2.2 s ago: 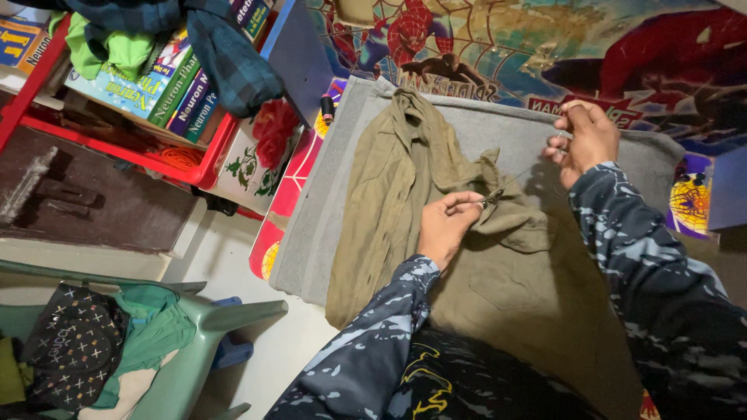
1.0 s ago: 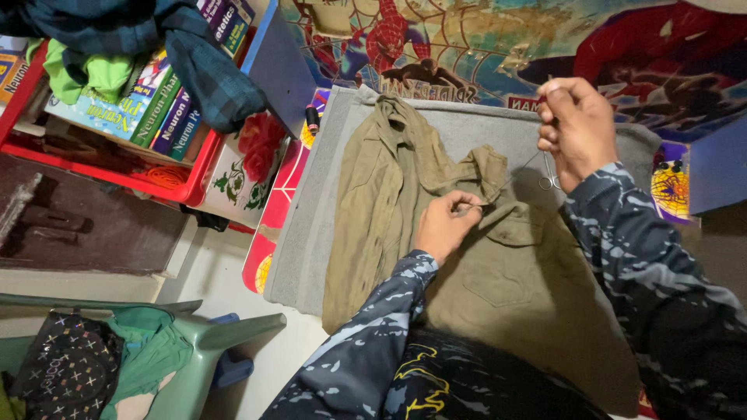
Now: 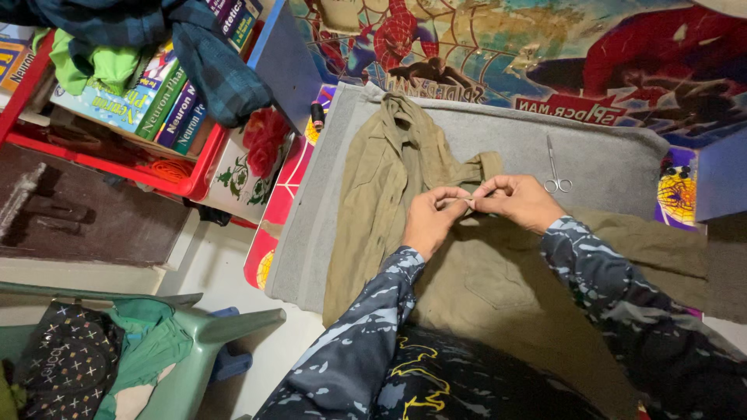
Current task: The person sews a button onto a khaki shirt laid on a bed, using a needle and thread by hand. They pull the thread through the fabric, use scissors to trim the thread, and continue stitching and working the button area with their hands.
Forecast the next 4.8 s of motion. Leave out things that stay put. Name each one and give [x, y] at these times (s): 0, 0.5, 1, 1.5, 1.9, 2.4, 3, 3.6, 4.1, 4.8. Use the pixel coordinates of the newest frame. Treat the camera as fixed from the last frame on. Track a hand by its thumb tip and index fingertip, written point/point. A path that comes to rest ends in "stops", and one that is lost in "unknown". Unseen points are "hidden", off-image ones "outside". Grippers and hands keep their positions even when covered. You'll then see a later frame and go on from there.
sewing needle with thread: [472, 201] [469, 201] [467, 206] [490, 203] [551, 188] [495, 196] [460, 202] [477, 184] [480, 189] [551, 135]
left hand: [465, 203]/[467, 199] [463, 202]/[463, 210] [461, 200]/[463, 206] [463, 201]/[466, 205] [462, 199]/[464, 203] [465, 197]/[465, 199] [447, 191]/[451, 196] [468, 190]/[464, 186] [467, 191]/[470, 193] [478, 189]/[482, 195]
right hand: [475, 203]/[477, 200] [473, 205]/[478, 194] [472, 214]/[473, 202] [497, 205]/[488, 196] [554, 192]/[551, 176] [495, 194]/[497, 192] [466, 208]/[462, 192] [486, 184]/[496, 187] [487, 188]/[486, 192] [559, 129]/[537, 127]

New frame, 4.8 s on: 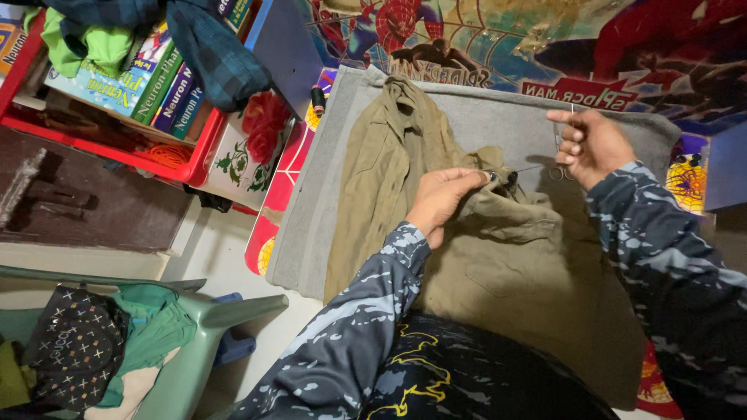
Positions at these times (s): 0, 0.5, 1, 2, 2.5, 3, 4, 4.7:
sewing needle with thread: [558, 121] [526, 131] [494, 182] hidden hidden hidden [519, 205] [517, 206]
small dark button: [488, 176] [490, 178] [503, 173] [533, 163] [534, 185] [529, 192] [512, 199] [510, 195]
left hand: [482, 177]/[486, 183] [483, 179]/[487, 185] [486, 183]/[489, 186] [481, 137]/[478, 133] [529, 205]/[539, 213] [517, 198]/[514, 205] [510, 198]/[507, 206] [503, 196]/[502, 202]
right hand: [567, 115]/[544, 112] [534, 131]/[522, 132] [505, 182]/[499, 190] [545, 164]/[543, 164] [547, 183]/[552, 194] [540, 192]/[552, 211] [527, 203]/[522, 204] [526, 205]/[517, 200]

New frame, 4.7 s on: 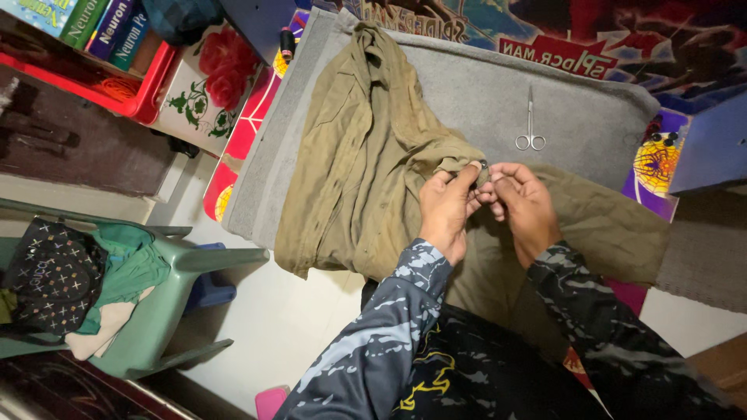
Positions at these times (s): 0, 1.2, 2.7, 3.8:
left hand: [474, 165]/[474, 172] [482, 173]/[491, 176] [478, 172]/[477, 175] [477, 175]/[468, 184]
right hand: [499, 176]/[491, 170] [500, 176]/[497, 168] [494, 177]/[499, 159] [503, 161]/[502, 155]

